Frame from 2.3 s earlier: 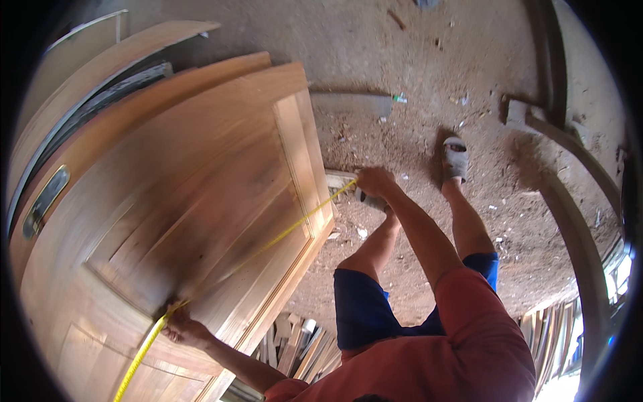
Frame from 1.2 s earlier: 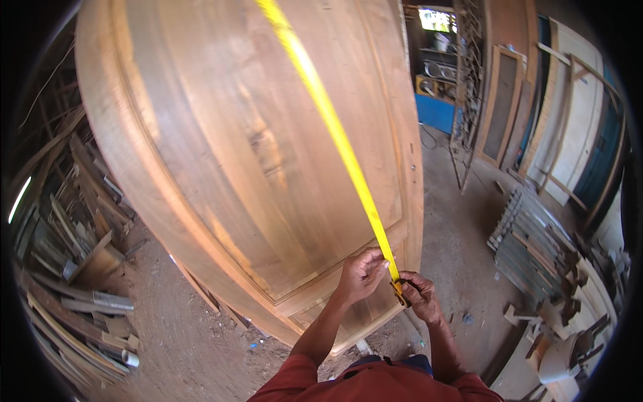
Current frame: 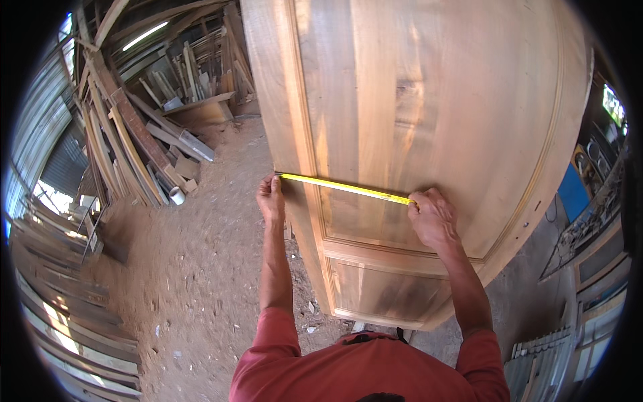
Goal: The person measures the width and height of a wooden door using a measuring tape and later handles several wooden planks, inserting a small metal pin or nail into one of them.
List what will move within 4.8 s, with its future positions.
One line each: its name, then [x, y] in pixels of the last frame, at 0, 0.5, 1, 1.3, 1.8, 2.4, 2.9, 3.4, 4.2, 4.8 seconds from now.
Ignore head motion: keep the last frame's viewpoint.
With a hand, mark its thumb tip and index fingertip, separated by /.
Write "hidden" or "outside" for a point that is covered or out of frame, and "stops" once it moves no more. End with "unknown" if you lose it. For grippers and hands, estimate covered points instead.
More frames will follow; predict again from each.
yellow tape measure: [412, 202] [542, 213] [546, 206] [546, 205] [535, 226] [387, 340] [374, 366] [365, 369] [371, 401] [369, 397]
left hand: [275, 177]/[275, 176] [263, 176]/[265, 175] [267, 183]/[257, 174] [271, 183]/[260, 172] [292, 205]/[274, 189] [323, 323]/[322, 321] [307, 340]/[306, 339] [315, 359]/[313, 357] [321, 378]/[325, 373] [359, 395]/[360, 398]
right hand: [416, 205]/[415, 199] [544, 216]/[546, 212] [548, 210]/[550, 207] [549, 209]/[550, 206] [536, 227]/[536, 223] [387, 341]/[388, 341] [370, 369]/[376, 368] [366, 374]/[370, 373] [371, 398]/[373, 396] [378, 382]/[373, 384]

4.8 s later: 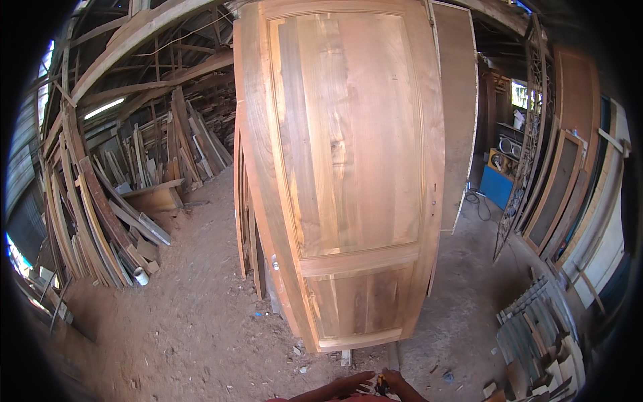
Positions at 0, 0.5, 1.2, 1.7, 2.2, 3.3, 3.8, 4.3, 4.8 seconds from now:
yellow tape measure: [381, 383] hidden hidden hidden hidden [273, 250] hidden hidden hidden
left hand: [370, 374]/[373, 382] [355, 381]/[352, 383] [296, 352]/[295, 346] [284, 244]/[259, 233] [284, 243]/[269, 240] [281, 253]/[267, 246] [323, 358]/[321, 354] [342, 361]/[340, 360] [324, 376]/[318, 376]
right hand: [382, 371]/[378, 376] [368, 371]/[367, 373] [377, 388]/[379, 388] [390, 378]/[390, 379] [391, 369]/[391, 370] [401, 393]/[399, 393] outside unknown

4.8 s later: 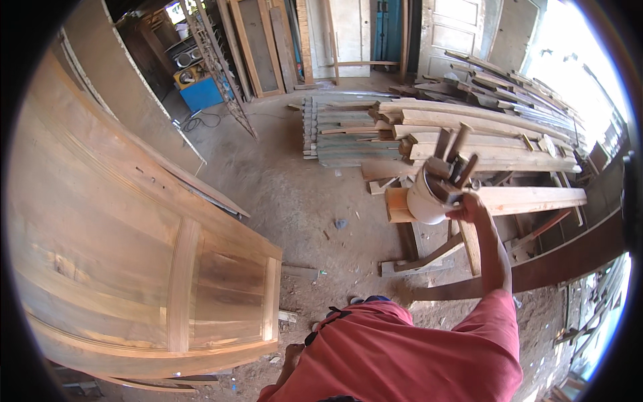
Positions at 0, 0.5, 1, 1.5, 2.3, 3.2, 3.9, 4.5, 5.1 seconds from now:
white bucket of tools: [435, 196] [404, 224] [323, 293] [312, 342] outside outside outside outside outside
left hand: [305, 345]/[304, 350] [308, 308]/[304, 309] [320, 361]/[319, 364] outside outside outside outside outside unknown
right hand: [455, 197]/[449, 197] [424, 228]/[418, 225] [329, 283]/[331, 287] [312, 333]/[313, 332] outside outside outside outside outside

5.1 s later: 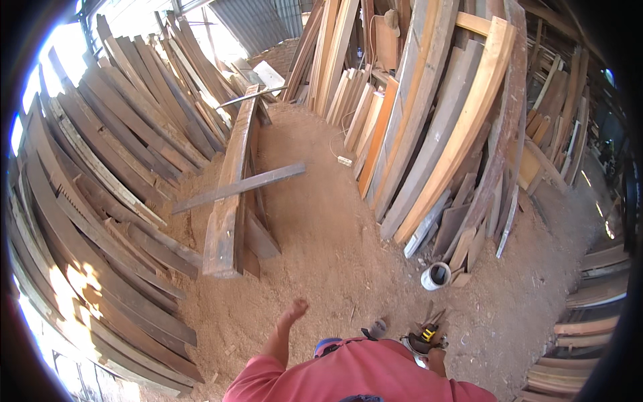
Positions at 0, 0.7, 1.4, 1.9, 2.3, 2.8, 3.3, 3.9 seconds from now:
yellow tape measure: [428, 333] [403, 202] [360, 156] [349, 128] [347, 123] [334, 109] [319, 87] [308, 79]
white bucket of tools: [420, 348] [392, 206] [356, 151] [344, 124] [340, 120] [328, 104] [312, 86] [301, 78]
left hand: [307, 307]/[304, 306] [294, 238]/[284, 240] [287, 184]/[277, 184] [286, 189]/[281, 196] [275, 143]/[274, 146] [279, 140]/[280, 142] [280, 122]/[280, 123] [268, 107]/[266, 110]
right hand: [430, 351]/[434, 351] [416, 229]/[416, 229] [376, 172]/[377, 174] [363, 142]/[365, 144] [359, 137]/[360, 140] [345, 119]/[348, 121] [328, 96]/[329, 99] [317, 88]/[317, 89]

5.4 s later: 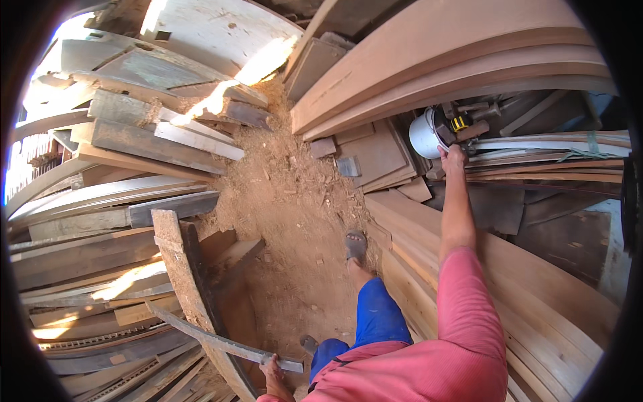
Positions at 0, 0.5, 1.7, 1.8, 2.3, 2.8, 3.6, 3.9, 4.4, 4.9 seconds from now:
dark wooden plank with white label: [221, 342] [220, 343] [209, 340] [210, 337] [210, 331] [205, 396] [216, 360] [219, 349] [226, 346] [183, 340]
left hand: [277, 356]/[266, 355] [279, 358]/[266, 363] [281, 342]/[287, 335] [282, 341]/[290, 333] [284, 335]/[293, 327] [244, 388]/[246, 384] [285, 372]/[292, 361] [291, 355]/[296, 349] [278, 359]/[279, 356] [271, 329]/[269, 322]
right hand: [451, 144]/[452, 145] [445, 147]/[440, 152] [287, 349]/[299, 338] [288, 347]/[299, 335] [291, 341]/[307, 332] outside/[254, 395] [269, 355]/[272, 354] [275, 337]/[280, 336] [321, 304]/[326, 301] [365, 259]/[368, 256]

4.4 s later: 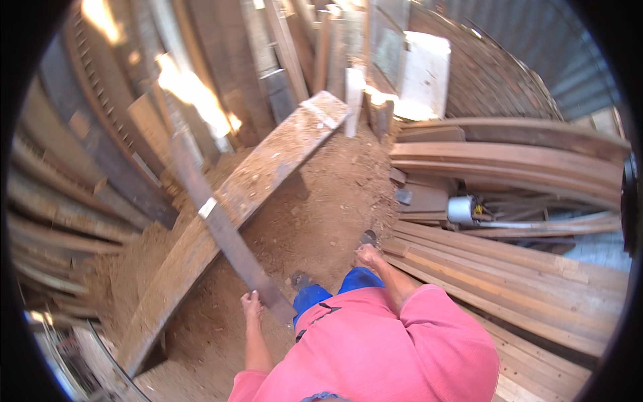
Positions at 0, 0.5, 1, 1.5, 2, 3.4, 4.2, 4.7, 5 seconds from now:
dark wooden plank with white label: [226, 236] [210, 184] stops
hammer with wooden handle: hidden hidden hidden hidden [474, 216] [483, 212] [475, 205] [385, 208] [354, 227]
left hand: [256, 292]/[253, 293] [316, 241]/[309, 238] [318, 205]/[315, 204] [322, 202]/[319, 204] [366, 203]/[361, 206] [372, 207]/[364, 211] [376, 209]/[369, 212] [357, 202]/[356, 203] [327, 224]/[320, 219]
right hand: [355, 254]/[358, 255] [406, 237]/[406, 237] [443, 237]/[440, 237] [458, 230]/[458, 234] [476, 218]/[481, 220] [491, 216]/[492, 215] [485, 210]/[483, 217] [417, 214]/[416, 219] [372, 237]/[375, 237]

